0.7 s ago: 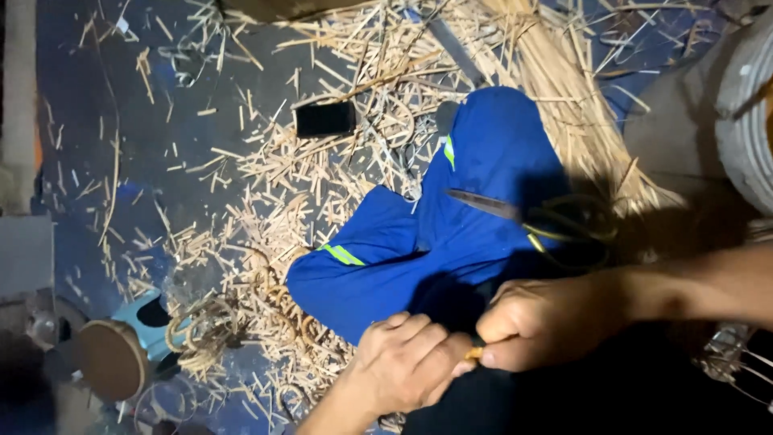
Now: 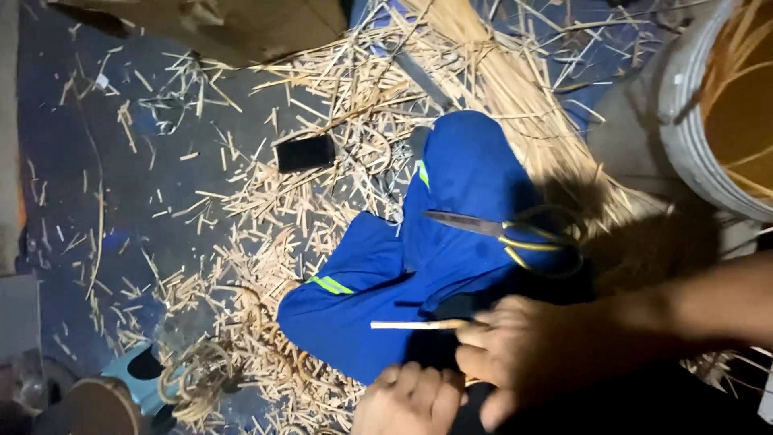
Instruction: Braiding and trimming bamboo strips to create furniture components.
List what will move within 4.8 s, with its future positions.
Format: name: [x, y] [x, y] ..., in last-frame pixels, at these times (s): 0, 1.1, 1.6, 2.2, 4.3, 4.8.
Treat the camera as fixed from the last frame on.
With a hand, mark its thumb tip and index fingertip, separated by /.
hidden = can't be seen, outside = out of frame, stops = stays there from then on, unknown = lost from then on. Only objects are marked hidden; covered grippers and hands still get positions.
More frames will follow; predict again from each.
yellow-handled scissors: [501, 230] [501, 230] [509, 230] [442, 260] [481, 238] [481, 238]
small wrapped bamboo ring: hidden [436, 337] [356, 266] [379, 261] hidden hidden
left hand: [457, 398]/[446, 387] [415, 365]/[410, 363] [358, 303]/[361, 288] [396, 305]/[397, 292] unknown
right hand: [494, 419]/[491, 378] [499, 339]/[506, 322] [558, 266]/[544, 226] [463, 277]/[458, 231] [533, 87]/[532, 88] [415, 257]/[413, 248]

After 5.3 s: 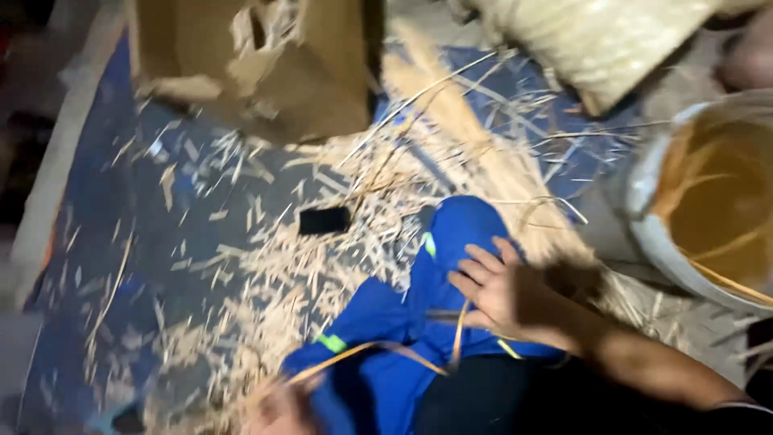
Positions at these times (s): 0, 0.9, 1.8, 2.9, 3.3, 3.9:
thin orange bamboo strip: [393, 348] hidden [439, 242] [448, 309] [457, 350] [453, 347]
pale bent bamboo rod: hidden hidden [386, 325] [449, 359] [451, 367] [455, 377]
left hand: [325, 397]/[321, 384] [422, 252]/[398, 236] [361, 339]/[340, 325] [431, 371]/[435, 360] [438, 381]/[433, 365] [444, 388]/[440, 372]

